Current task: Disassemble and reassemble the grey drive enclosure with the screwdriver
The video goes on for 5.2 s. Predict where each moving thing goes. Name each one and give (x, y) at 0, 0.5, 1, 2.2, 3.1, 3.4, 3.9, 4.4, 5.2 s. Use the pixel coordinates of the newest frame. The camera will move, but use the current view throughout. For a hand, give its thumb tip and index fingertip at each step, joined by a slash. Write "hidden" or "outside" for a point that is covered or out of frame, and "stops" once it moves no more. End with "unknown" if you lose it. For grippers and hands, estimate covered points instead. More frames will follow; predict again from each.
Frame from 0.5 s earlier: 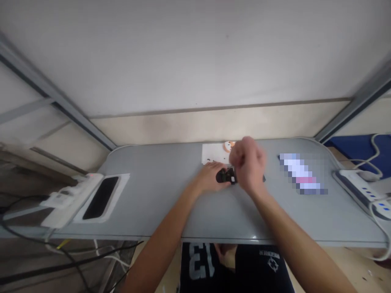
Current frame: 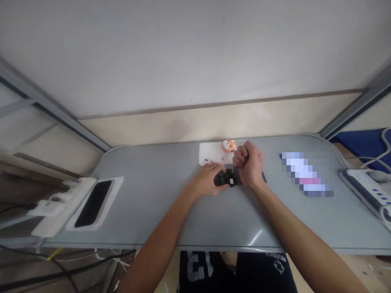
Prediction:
black and yellow screwdriver: (239, 162) (241, 161) (240, 161) (241, 153) (243, 151) (246, 152) (244, 152) (241, 153) (246, 151)
right hand: (247, 139)/(249, 157) (249, 137)/(251, 154) (247, 138)/(246, 155) (250, 139)/(240, 149) (250, 137)/(239, 145) (244, 141)/(245, 149) (247, 138)/(242, 146) (245, 140)/(237, 146) (245, 139)/(244, 148)

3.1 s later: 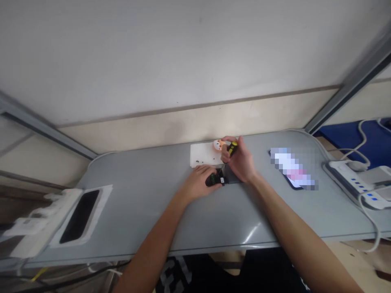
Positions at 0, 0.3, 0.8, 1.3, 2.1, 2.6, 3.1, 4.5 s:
left hand: (220, 186)/(218, 178) (220, 185)/(218, 179) (220, 185)/(218, 179) (220, 184)/(218, 178) (220, 184)/(218, 178) (220, 184)/(219, 177) (220, 184)/(219, 178) (205, 167)/(206, 164)
right hand: (236, 137)/(227, 146) (230, 143)/(233, 150) (233, 139)/(230, 146) (232, 141)/(225, 147) (231, 140)/(232, 148) (236, 138)/(227, 146) (227, 144)/(220, 147) (231, 142)/(231, 143)

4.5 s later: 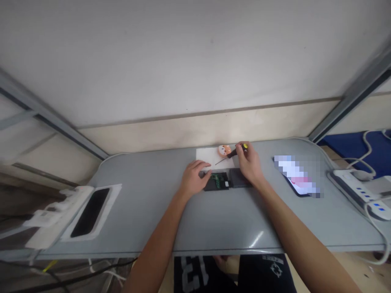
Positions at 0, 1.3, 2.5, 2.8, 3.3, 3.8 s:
black and yellow screwdriver: (232, 154) (223, 162) (214, 164) (210, 162) (216, 161) (220, 159)
left hand: (210, 170)/(211, 167) (203, 173)/(209, 175) stops
right hand: (237, 147)/(236, 148) (227, 154)/(226, 154) (214, 156)/(213, 159) (208, 153)/(207, 156) (220, 144)/(215, 153) (227, 143)/(217, 148)

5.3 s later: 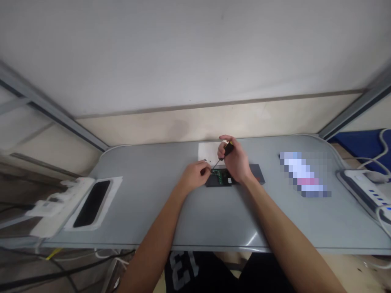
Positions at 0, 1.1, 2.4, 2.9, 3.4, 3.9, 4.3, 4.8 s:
black and yellow screwdriver: (225, 154) (222, 156) (220, 157) (264, 169) (245, 173) (232, 185) (253, 151) (230, 157)
enclosure base with green circuit board: (219, 178) (218, 178) (217, 179) (216, 178) (213, 179) (215, 183) (225, 185) (219, 180)
grey enclosure cover: (249, 175) (249, 175) (249, 175) (249, 176) (237, 175) (222, 180) (226, 179) (220, 175)
left hand: (207, 169)/(212, 172) (206, 169)/(212, 171) (206, 171)/(210, 174) (209, 189)/(209, 169) (210, 189)/(208, 167) (213, 193)/(211, 167) (218, 195)/(216, 173) (211, 177)/(213, 174)
right hand: (234, 136)/(223, 143) (229, 140)/(224, 147) (221, 143)/(223, 146) (250, 173)/(255, 166) (240, 179)/(236, 170) (225, 192)/(221, 177) (262, 142)/(250, 148) (237, 148)/(231, 156)

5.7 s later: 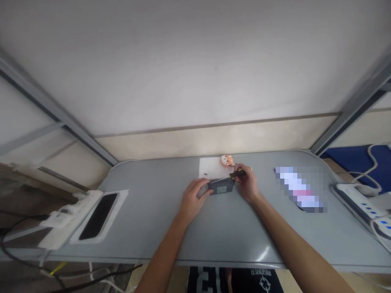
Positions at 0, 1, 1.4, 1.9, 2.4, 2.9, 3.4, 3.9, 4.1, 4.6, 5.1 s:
black and yellow screwdriver: (233, 175) (226, 172) (226, 172) (250, 168) (248, 171) (248, 172) (248, 171) (226, 171) (226, 172) (224, 172) (239, 164)
left hand: (211, 190)/(209, 182) (206, 189)/(209, 189) (206, 189)/(208, 188) (215, 188)/(219, 180) (222, 187)/(225, 184) (225, 186)/(227, 184) (223, 186)/(227, 186) (225, 190)/(233, 188) (208, 178)/(213, 174) (201, 178)/(205, 173) (214, 189)/(215, 181)
right hand: (240, 165)/(236, 172) (231, 165)/(227, 171) (231, 165)/(227, 171) (256, 158)/(253, 164) (253, 162)/(251, 167) (254, 162)/(252, 167) (254, 162)/(253, 167) (231, 166)/(228, 170) (230, 167)/(227, 171) (229, 169)/(226, 171) (248, 158)/(241, 162)

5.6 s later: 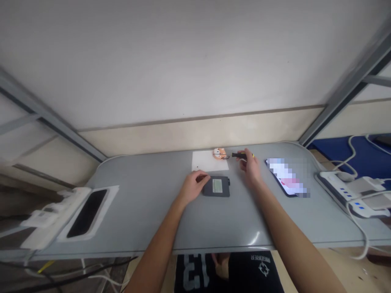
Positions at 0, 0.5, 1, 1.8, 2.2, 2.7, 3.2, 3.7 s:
black and yellow screwdriver: (237, 155) (237, 156) (234, 160) (232, 164) (232, 163) (231, 164) (218, 166) (216, 167)
enclosure base with green circuit board: (216, 186) (219, 186) (217, 176) stops
grey enclosure cover: (216, 189) (219, 188) (217, 179) stops
left hand: (210, 176)/(209, 179) (213, 197)/(214, 182) (206, 171)/(206, 185) (202, 176)/(207, 174) (202, 176)/(208, 174) (203, 177)/(209, 176) (193, 171)/(199, 164) (206, 177)/(209, 169)
right hand: (246, 148)/(239, 153) (245, 148)/(238, 154) (242, 151)/(237, 157) (238, 155)/(234, 161) (237, 155)/(233, 161) (237, 154)/(234, 161) (222, 161)/(219, 164) (220, 162)/(217, 166)

